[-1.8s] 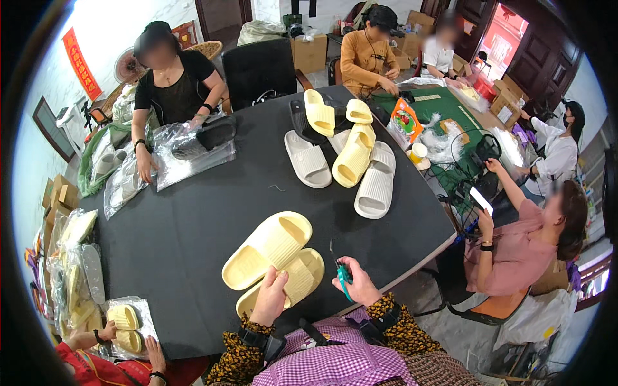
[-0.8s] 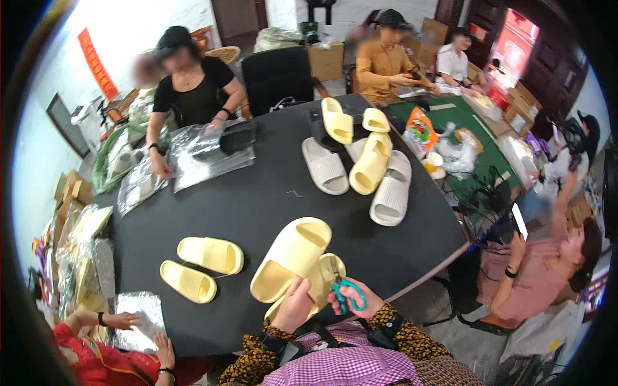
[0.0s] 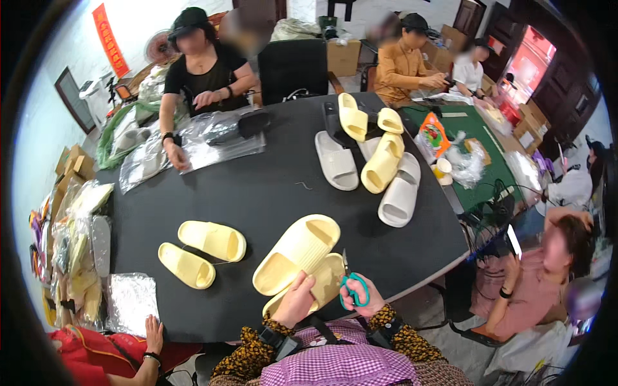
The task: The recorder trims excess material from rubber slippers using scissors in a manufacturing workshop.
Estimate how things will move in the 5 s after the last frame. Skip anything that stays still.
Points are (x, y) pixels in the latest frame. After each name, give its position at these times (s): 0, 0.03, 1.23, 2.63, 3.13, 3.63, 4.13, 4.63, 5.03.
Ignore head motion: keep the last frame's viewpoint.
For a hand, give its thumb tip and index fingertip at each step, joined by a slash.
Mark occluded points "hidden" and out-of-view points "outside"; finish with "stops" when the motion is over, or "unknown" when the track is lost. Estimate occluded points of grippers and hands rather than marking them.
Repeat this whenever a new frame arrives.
teal-handled scissors: (351, 281) (351, 281) (348, 279) (367, 266) (405, 259) (402, 255) (388, 244) (352, 268) (357, 277)
yellow slipper: (297, 253) (298, 253) (309, 255) (324, 252) (354, 243) (360, 261) (345, 256) (316, 283) (318, 285)
yellow slipper: (315, 287) (315, 286) (302, 292) (311, 291) (289, 275) (302, 263) (297, 279) (281, 298) (279, 293)
left hand: (314, 277)/(320, 266) (313, 277)/(319, 266) (310, 278)/(315, 273) (320, 280)/(324, 276) (309, 286)/(318, 270) (300, 291)/(310, 281) (279, 298)/(275, 275) (265, 292)/(269, 282) (242, 272)/(246, 263)
right hand: (352, 280)/(345, 281) (351, 280)/(345, 280) (343, 283)/(351, 268) (357, 270)/(369, 256) (394, 259)/(403, 251) (394, 258)/(402, 246) (380, 250)/(382, 236) (344, 276)/(346, 265) (347, 282)/(349, 272)

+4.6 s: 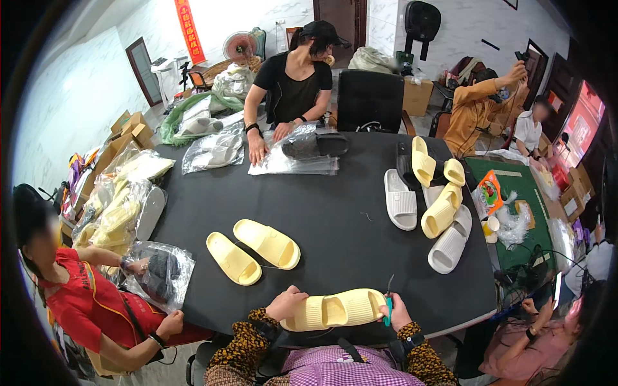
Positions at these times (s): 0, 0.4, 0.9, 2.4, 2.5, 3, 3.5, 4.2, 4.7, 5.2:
teal-handled scissors: (389, 301) (391, 310) (420, 315) (456, 277) (456, 274) (471, 281) (478, 306) (474, 308) (480, 305) (487, 297)
yellow slipper: (353, 308) (353, 309) (389, 291) (450, 189) stops
yellow slipper: (311, 314) (310, 309) (350, 265) (441, 161) stops
nested pair of yellow slippers: (441, 210) (441, 210) (441, 210) (441, 210) (441, 210) (441, 210) (470, 248) (462, 195) (470, 212) (470, 212)
grey slipper: (400, 200) (400, 200) (400, 200) (400, 200) (406, 206) (427, 237) (441, 260) (441, 260) (443, 267) (447, 273)
nested pair of grey slippers: (451, 240) (451, 240) (451, 240) (451, 240) (451, 240) (464, 258) (470, 283) (466, 285) (469, 285) (474, 282)
left hand: (300, 305)/(307, 296) (286, 280)/(293, 273) (318, 274)/(317, 266) (403, 192)/(395, 193) (408, 204)/(401, 202) (438, 254)/(439, 246) (451, 265)/(447, 259) (452, 203)/(449, 190) (423, 258)/(418, 242) (421, 269)/(418, 252)
right hand: (380, 307)/(383, 298) (381, 313)/(385, 305) (411, 312)/(412, 306) (450, 274)/(459, 272) (451, 268)/(460, 269) (464, 281)/(473, 276) (473, 304)/(480, 302) (473, 305)/(479, 303) (476, 301)/(483, 297) (483, 294)/(489, 287)

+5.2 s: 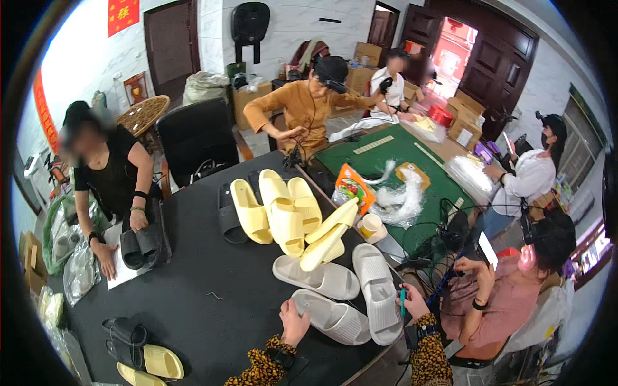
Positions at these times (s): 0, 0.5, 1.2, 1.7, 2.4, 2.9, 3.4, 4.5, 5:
teal-handled scissors: (403, 298) (406, 287) (305, 364) (290, 385) (300, 382) outside outside (319, 374) outside
yellow slipper: (140, 376) (140, 376) (140, 376) (140, 376) (139, 379) (147, 385) outside outside outside
yellow slipper: (159, 360) (159, 360) (159, 360) (159, 360) (166, 359) (178, 367) (186, 367) (288, 350) (288, 350)
black slipper: (126, 352) (126, 352) (126, 352) (126, 352) (126, 352) (132, 358) (139, 360) (232, 355) (231, 354)
black slipper: (125, 331) (125, 331) (125, 331) (125, 331) (125, 331) (136, 344) (141, 353) outside outside
left hand: (306, 314)/(292, 299) (297, 312)/(292, 301) (197, 385)/(196, 380) (162, 385)/(156, 380) (158, 368)/(150, 360) (177, 377)/(163, 367) (188, 379)/(172, 368) (226, 367)/(224, 360) (227, 376)/(219, 365)
right hand: (395, 300)/(400, 286) (398, 289)/(408, 274) (299, 369)/(296, 356) outside/(281, 375) outside/(295, 373) outside/(286, 378) outside/(283, 382) (312, 378)/(314, 365) outside/(297, 377)

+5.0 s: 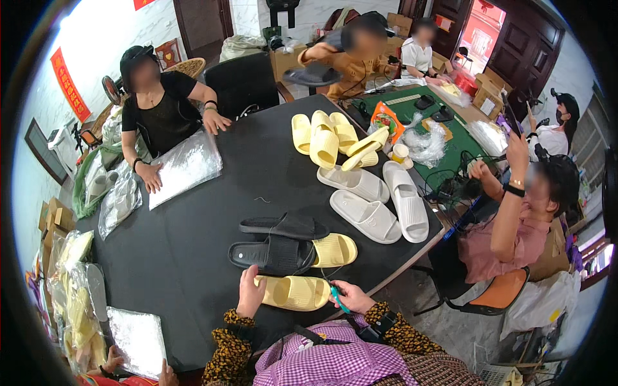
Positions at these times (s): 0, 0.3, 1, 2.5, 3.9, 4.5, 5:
teal-handled scissors: (335, 294) (333, 295) (330, 297) (318, 303) (319, 298) (330, 292) (321, 294)
black slipper: (271, 255) (272, 254) (248, 287) (259, 292) stops
left hand: (263, 280)/(257, 267) (276, 266)/(265, 258) (243, 288)/(240, 281) (249, 275)/(251, 275) (228, 272)/(234, 272) (184, 347)/(188, 347) outside
right hand: (330, 296)/(329, 284) (330, 298)/(326, 283) (326, 301)/(322, 288) (315, 304)/(308, 298) (318, 301)/(312, 294) (328, 296)/(322, 288) (315, 299)/(309, 288)

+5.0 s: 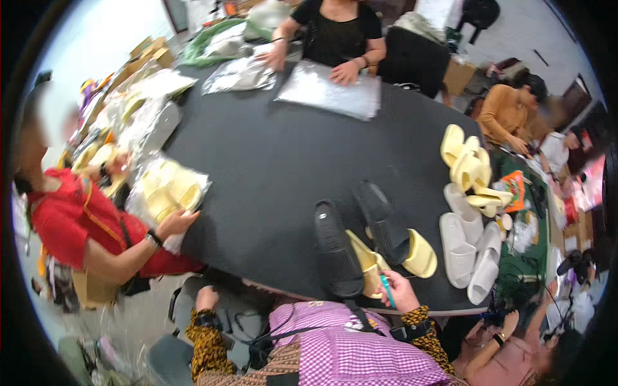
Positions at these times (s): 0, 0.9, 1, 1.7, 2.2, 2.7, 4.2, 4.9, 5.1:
teal-handled scissors: (385, 285) (384, 289) (384, 287) (410, 282) (398, 278) (399, 277) (428, 269) (438, 271) (456, 280)
black slipper: (337, 248) (345, 241) (346, 241) (382, 232) (389, 243) (389, 251) (391, 264) (376, 264) (371, 247)
black slipper: (380, 221) (380, 221) (380, 221) (382, 187) (367, 201) (372, 208) (389, 219) (407, 229) (428, 234)
left hand: (213, 291)/(212, 290) (360, 235)/(367, 214) (362, 233)/(369, 212) (374, 217)/(374, 210) (373, 238)/(372, 218) (375, 249)/(379, 223) (378, 250)/(383, 240) (386, 261)/(393, 240) (369, 265)/(382, 241)
right hand: (379, 286)/(379, 273) (384, 288)/(386, 276) (384, 287)/(385, 275) (402, 285)/(412, 270) (395, 285)/(405, 272) (396, 283)/(405, 271) (422, 270)/(429, 261) (429, 270)/(446, 260) (449, 275)/(464, 268)

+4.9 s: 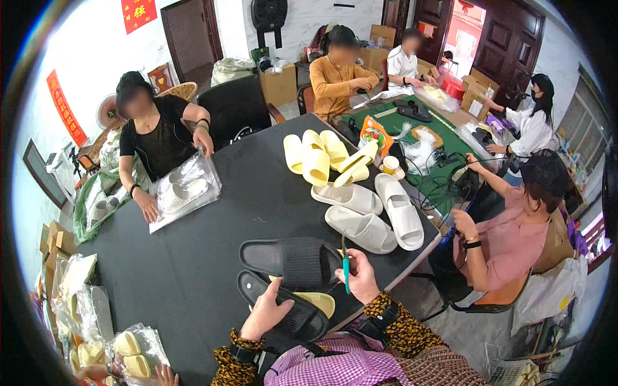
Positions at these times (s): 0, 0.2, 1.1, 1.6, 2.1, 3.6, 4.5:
teal-handled scissors: (346, 265) (368, 258) (414, 248) (362, 239) (339, 260) (383, 249) (387, 279)
black slipper: (285, 307) (274, 297) (282, 288) (269, 291) (267, 299) (295, 295) (344, 201)
black slipper: (292, 260) (311, 248) (350, 265) (315, 266) (302, 280) (340, 269) (367, 167)
left hand: (291, 299)/(284, 279) (286, 309)/(279, 285) (271, 314)/(277, 302) (237, 300)/(234, 295) (236, 303)/(233, 298) (264, 301)/(270, 291) (326, 218)/(325, 208)
right hand: (337, 272)/(345, 252) (357, 261)/(366, 243) (405, 255)/(408, 236) (355, 246)/(355, 230) (333, 268)/(335, 254) (375, 254)/(375, 246) (381, 277)/(382, 274)

